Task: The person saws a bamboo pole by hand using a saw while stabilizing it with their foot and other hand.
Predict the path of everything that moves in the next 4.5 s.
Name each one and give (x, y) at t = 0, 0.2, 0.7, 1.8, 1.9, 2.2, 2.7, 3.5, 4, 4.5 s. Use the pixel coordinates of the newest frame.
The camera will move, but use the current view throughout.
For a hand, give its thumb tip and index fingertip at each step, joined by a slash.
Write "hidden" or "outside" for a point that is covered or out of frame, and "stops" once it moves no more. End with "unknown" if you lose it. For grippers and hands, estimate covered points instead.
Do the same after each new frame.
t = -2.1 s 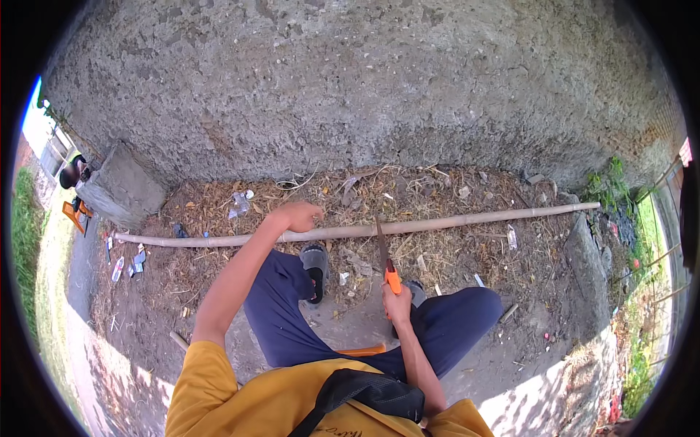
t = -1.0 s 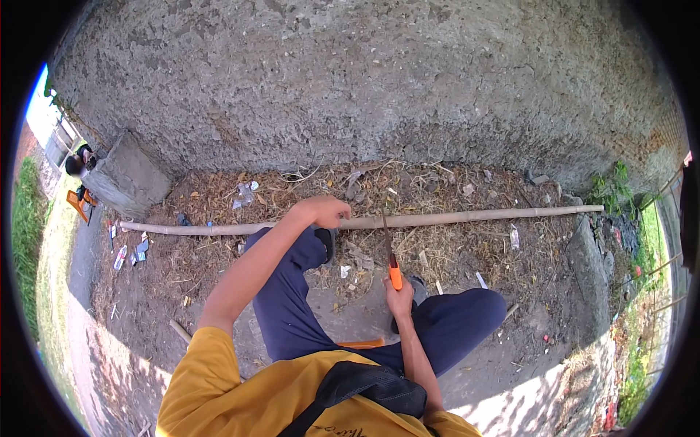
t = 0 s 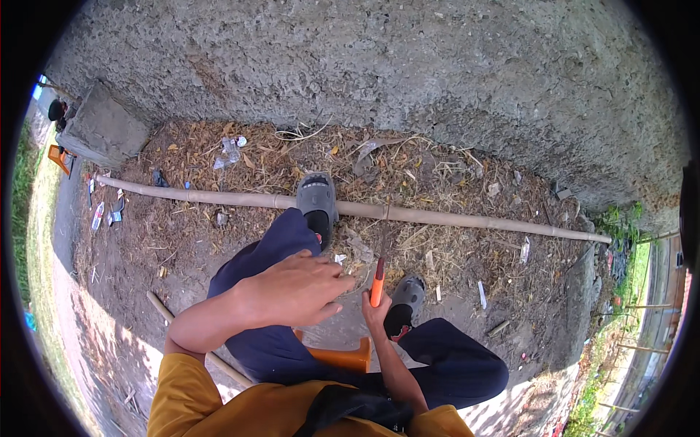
hand saw with orange handle: (382, 257) (382, 250) (378, 263) (377, 236) (379, 245) (381, 245) (389, 240) (387, 234) (389, 229) (387, 234)
left hand: (336, 306)/(344, 284) (329, 322)/(337, 300) (324, 325)/(332, 300) (343, 227)/(350, 200) (344, 226)/(352, 198) (342, 214)/(348, 200) (352, 217)/(355, 210) stops

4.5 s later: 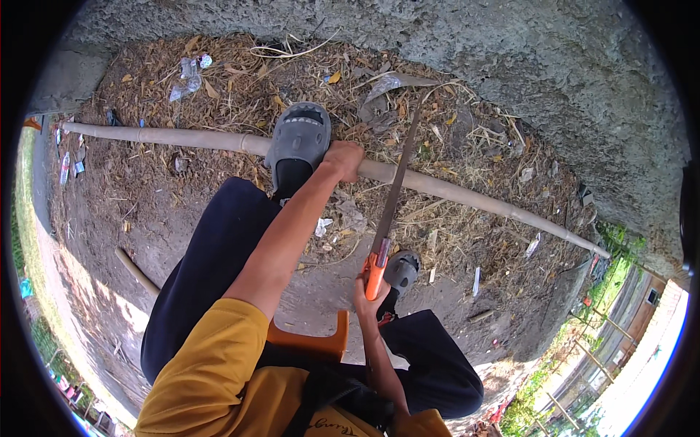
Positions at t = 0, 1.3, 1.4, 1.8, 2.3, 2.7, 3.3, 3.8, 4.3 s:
hand saw with orange handle: (392, 205) (385, 219) (390, 212) (391, 211) (398, 200) (396, 195) (392, 203) (391, 211) (394, 205)
right hand: (359, 274)/(363, 282) (355, 278)/(361, 288) (358, 276)/(363, 285) (365, 278)/(367, 276) (367, 266)/(369, 270) (364, 262)/(368, 270) (362, 264)/(366, 272) stops

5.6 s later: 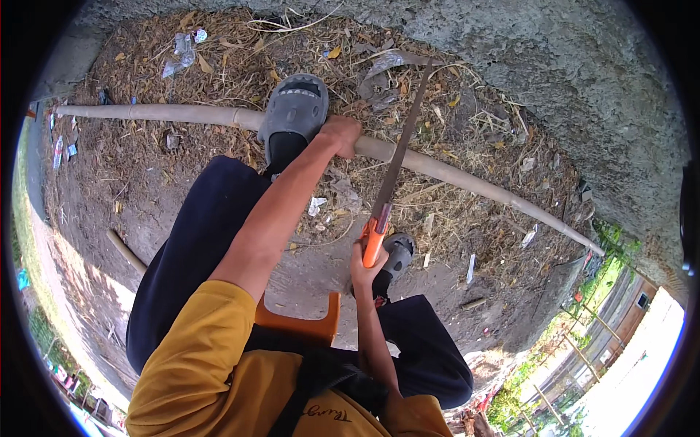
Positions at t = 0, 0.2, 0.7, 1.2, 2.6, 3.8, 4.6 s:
hand saw with orange handle: (393, 175) (386, 182) (378, 206) (386, 186) (382, 190) (395, 169) (398, 168)
right hand: (355, 242)/(358, 249) (352, 243)/(355, 250) (349, 261)/(352, 266) (355, 248)/(358, 257) (345, 248)/(350, 258) (355, 241)/(358, 246) (358, 236)/(361, 244)

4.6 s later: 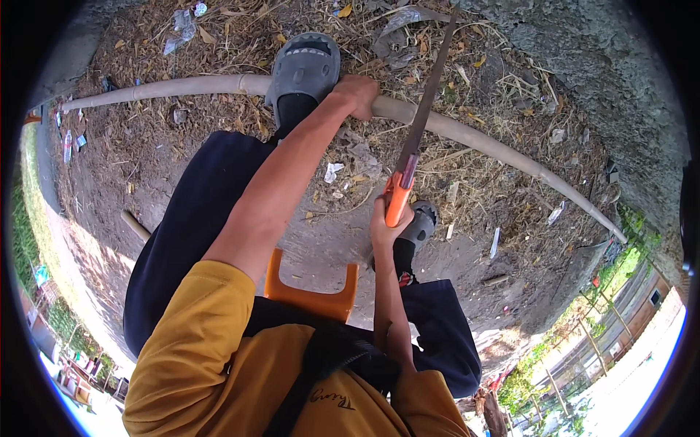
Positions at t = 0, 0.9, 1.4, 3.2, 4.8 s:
hand saw with orange handle: (418, 129) (411, 130) (394, 168) (405, 156) (399, 160)
right hand: (374, 202)/(378, 211) (376, 198)/(380, 203) (363, 237)/(365, 241) (376, 229)/(377, 236) (363, 229)/(366, 236)

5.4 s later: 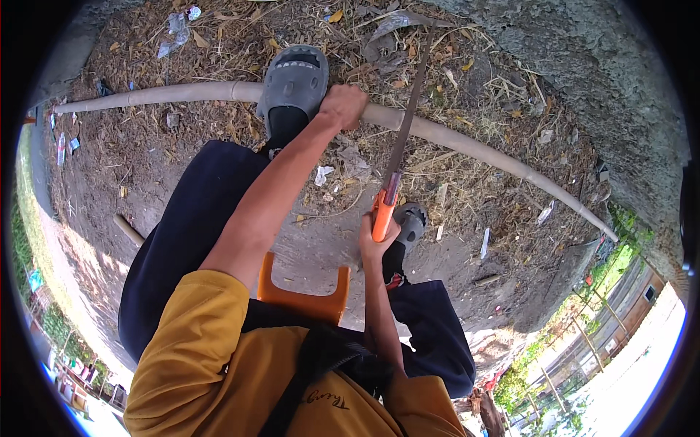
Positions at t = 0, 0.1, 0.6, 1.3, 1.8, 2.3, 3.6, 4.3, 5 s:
hand saw with orange handle: (400, 145) (399, 141) (384, 172) (399, 151) (384, 185) (398, 147) (365, 217) (446, 206) (398, 182)
right hand: (363, 216)/(367, 224) (365, 210)/(369, 218) (355, 238)/(358, 229) (367, 220)/(369, 220) (353, 255)/(358, 240) (364, 224)/(366, 224) (336, 260)/(338, 261) (402, 292)/(402, 300) (367, 256)/(368, 262)

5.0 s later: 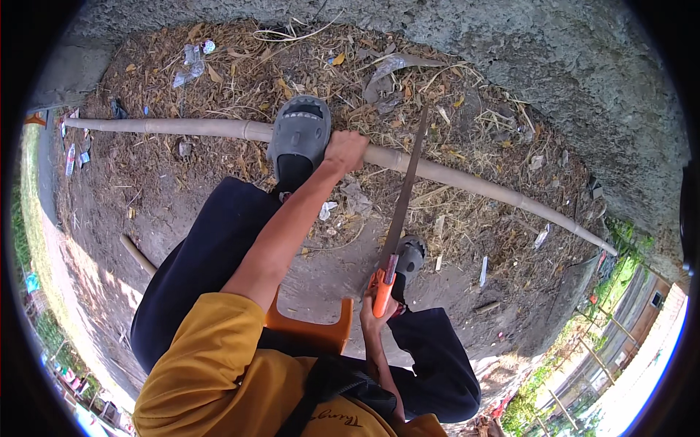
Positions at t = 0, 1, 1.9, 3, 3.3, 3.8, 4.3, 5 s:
hand saw with orange handle: (399, 216) (392, 210) (390, 208) (390, 206) (389, 204) (381, 222) (392, 192) (390, 205)
right hand: (370, 286)/(371, 292) (362, 279)/(362, 284) (358, 277)/(360, 284) (357, 274)/(360, 279) (355, 272)/(359, 279) (351, 267)/(354, 273) (358, 246)/(360, 253) (354, 266)/(357, 274)

